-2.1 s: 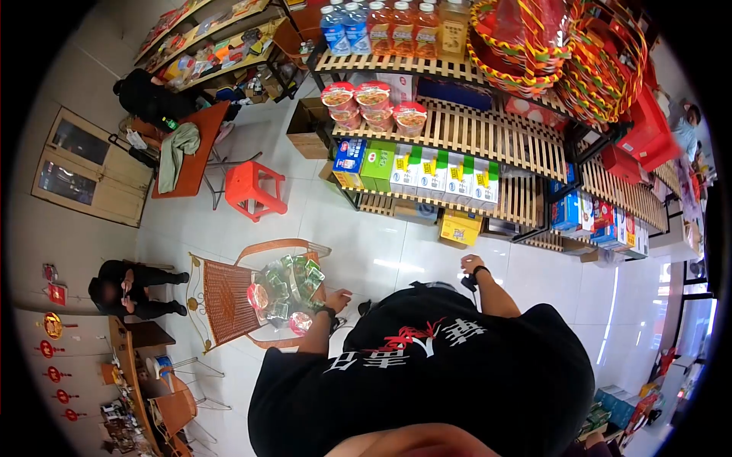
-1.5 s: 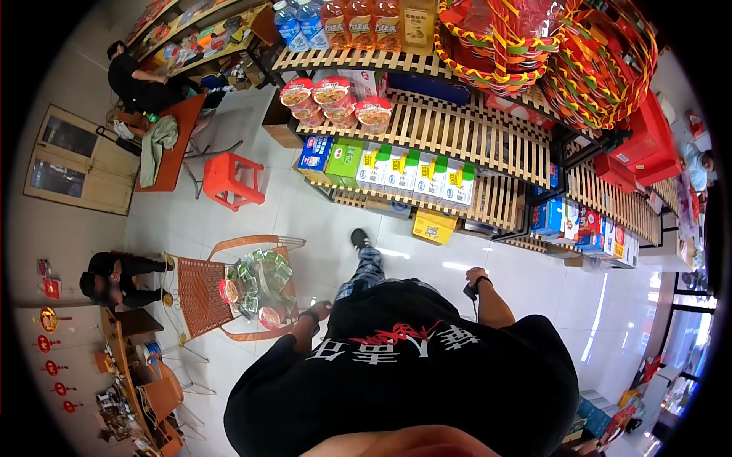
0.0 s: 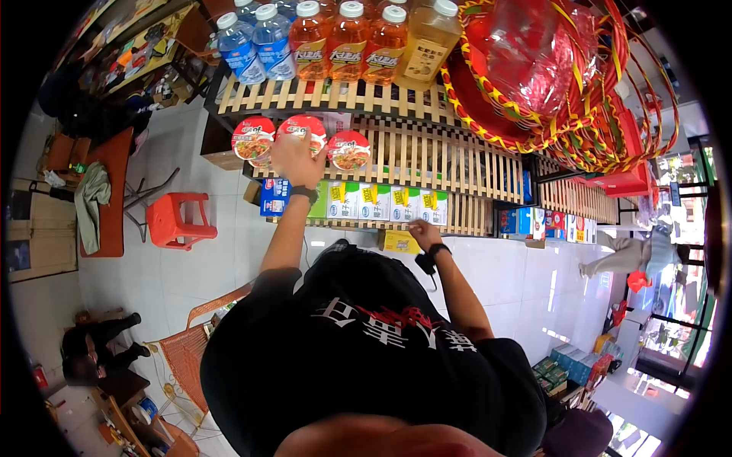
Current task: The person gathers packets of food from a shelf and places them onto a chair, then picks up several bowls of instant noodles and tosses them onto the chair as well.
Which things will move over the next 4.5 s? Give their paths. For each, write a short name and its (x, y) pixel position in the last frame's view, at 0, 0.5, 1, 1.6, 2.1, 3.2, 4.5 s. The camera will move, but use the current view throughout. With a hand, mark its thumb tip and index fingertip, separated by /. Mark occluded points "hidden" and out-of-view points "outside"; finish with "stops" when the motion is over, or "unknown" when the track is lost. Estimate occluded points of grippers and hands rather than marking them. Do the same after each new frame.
red-lidded instant noodle bowl: (302, 135) (303, 145) (314, 163) (359, 237) (358, 280) (252, 379) (246, 385)
left hand: (326, 145)/(307, 127) (320, 160)/(309, 140) (320, 179)/(301, 154) (369, 267)/(361, 244) (367, 316)/(356, 295) (263, 407)/(233, 402) (248, 400)/(229, 404)
right hand: (410, 227)/(410, 221) (319, 155)/(328, 130) (330, 180)/(335, 151) (387, 245)/(382, 225) (375, 276)/(364, 263) (241, 379)/(235, 370) (236, 386)/(233, 380)

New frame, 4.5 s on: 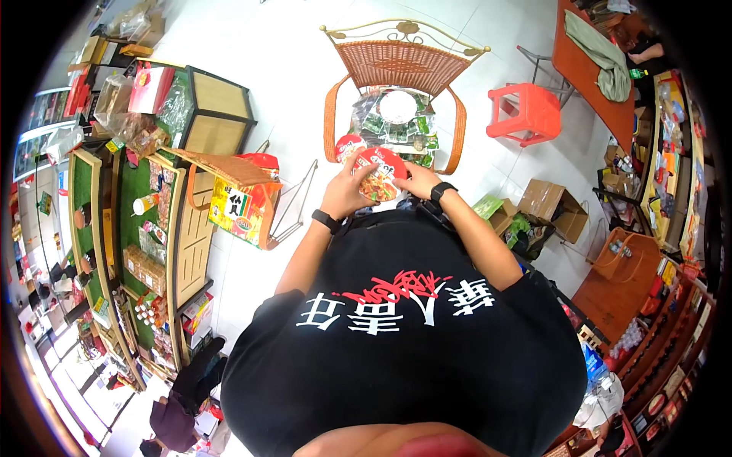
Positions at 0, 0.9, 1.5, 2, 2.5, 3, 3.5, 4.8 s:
red-lidded instant noodle bowl: (379, 175) (400, 173) (432, 176) (411, 141) (397, 100) (401, 104) stops
left hand: (376, 199)/(378, 162) (396, 203)/(406, 167) (434, 202)/(446, 168) (406, 155)/(417, 126) (400, 109)/(398, 81) (402, 114)/(401, 85) (410, 114)/(402, 79) (399, 105)/(395, 89)
right hand: (393, 179)/(395, 165) (429, 171)/(425, 169) (467, 172)/(458, 175) (430, 136)/(437, 138) (413, 95)/(422, 89) (410, 104)/(421, 95) (428, 134)/(434, 127) (434, 269)/(436, 267)

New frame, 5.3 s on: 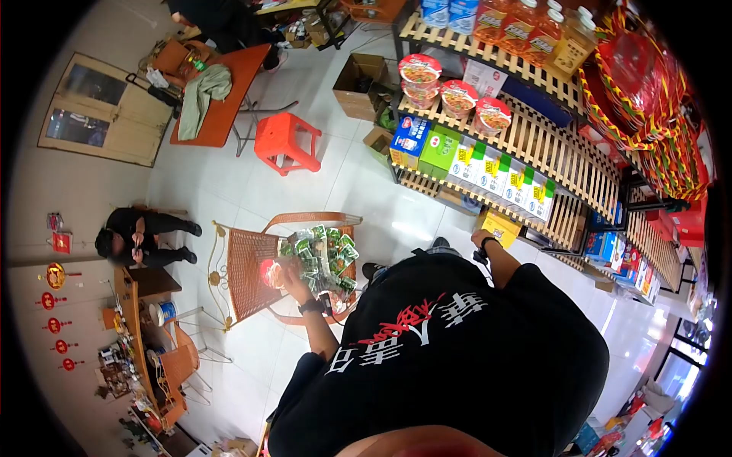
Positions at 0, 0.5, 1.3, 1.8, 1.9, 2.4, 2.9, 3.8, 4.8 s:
red-lidded instant noodle bowl: (492, 115) (492, 115) (492, 115) (496, 115) (498, 116) (498, 121) (496, 122) (501, 161) (441, 204)
left hand: (289, 265)/(285, 261) (358, 208)/(359, 203) (497, 133)/(502, 121) (504, 133)/(516, 109) (506, 132)/(517, 110) (501, 135)/(515, 111) (493, 136)/(512, 112) (501, 173)/(516, 141) (453, 235)/(410, 189)
right hand: (470, 234)/(473, 236) (496, 235)/(496, 234) (496, 290)/(494, 292) (477, 275)/(475, 276) (477, 276)/(475, 277) (481, 261)/(480, 263) (503, 181)/(504, 181) (512, 167)/(508, 162) (461, 197)/(447, 201)

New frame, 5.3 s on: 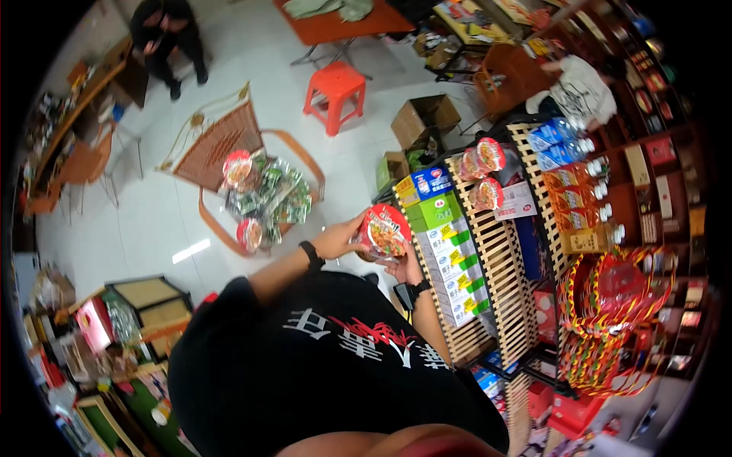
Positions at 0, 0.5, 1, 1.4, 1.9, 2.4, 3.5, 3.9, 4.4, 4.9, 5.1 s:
red-lidded instant noodle bowl: (385, 232) (307, 223) (233, 227) (237, 235) (243, 232) stops
left hand: (369, 247)/(367, 204) (288, 243)/(280, 210) (227, 238)/(216, 233) (231, 240)/(219, 240) (237, 234)/(222, 240) (234, 246)/(221, 252) (271, 298)/(265, 304) (302, 306)/(302, 310) (346, 336)/(348, 340) (361, 345)/(358, 349) (358, 351)/(353, 348)
right hand: (407, 237)/(390, 235) (328, 221)/(328, 222) (246, 217)/(246, 209) (243, 227)/(240, 218) (243, 225)/(248, 217) (251, 212)/(254, 210) (368, 266)/(369, 267) (409, 297)/(407, 295) (417, 353)/(416, 354) (431, 345)/(429, 344) (418, 354)/(417, 354)

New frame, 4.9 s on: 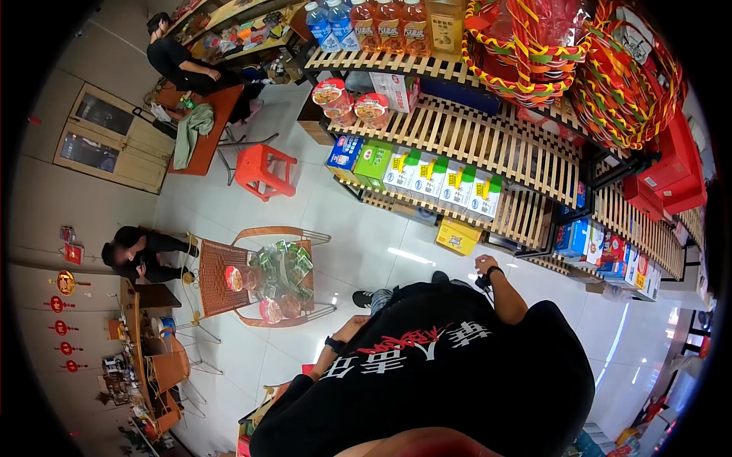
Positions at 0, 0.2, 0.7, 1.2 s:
right hand: (475, 258)/(474, 259) (478, 275)/(478, 275) (477, 275)/(476, 276) (473, 274)/(472, 275)

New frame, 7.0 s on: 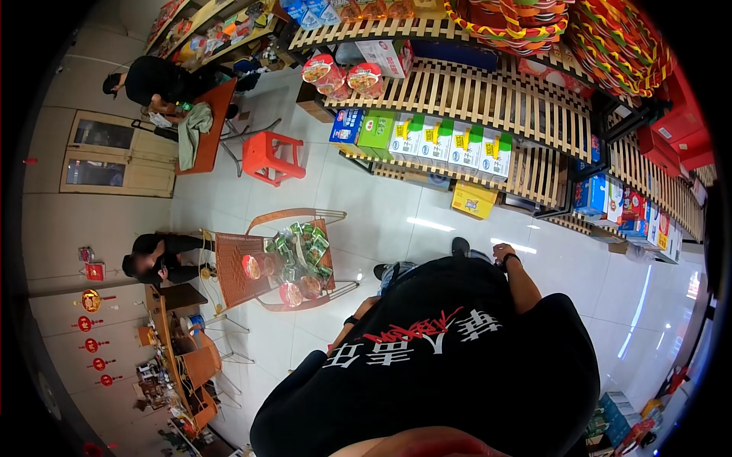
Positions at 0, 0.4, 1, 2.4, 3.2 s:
right hand: (492, 245)/(493, 246) (493, 244)/(493, 246) (493, 245)/(493, 247) (495, 238)/(496, 240) (412, 240)/(426, 246)

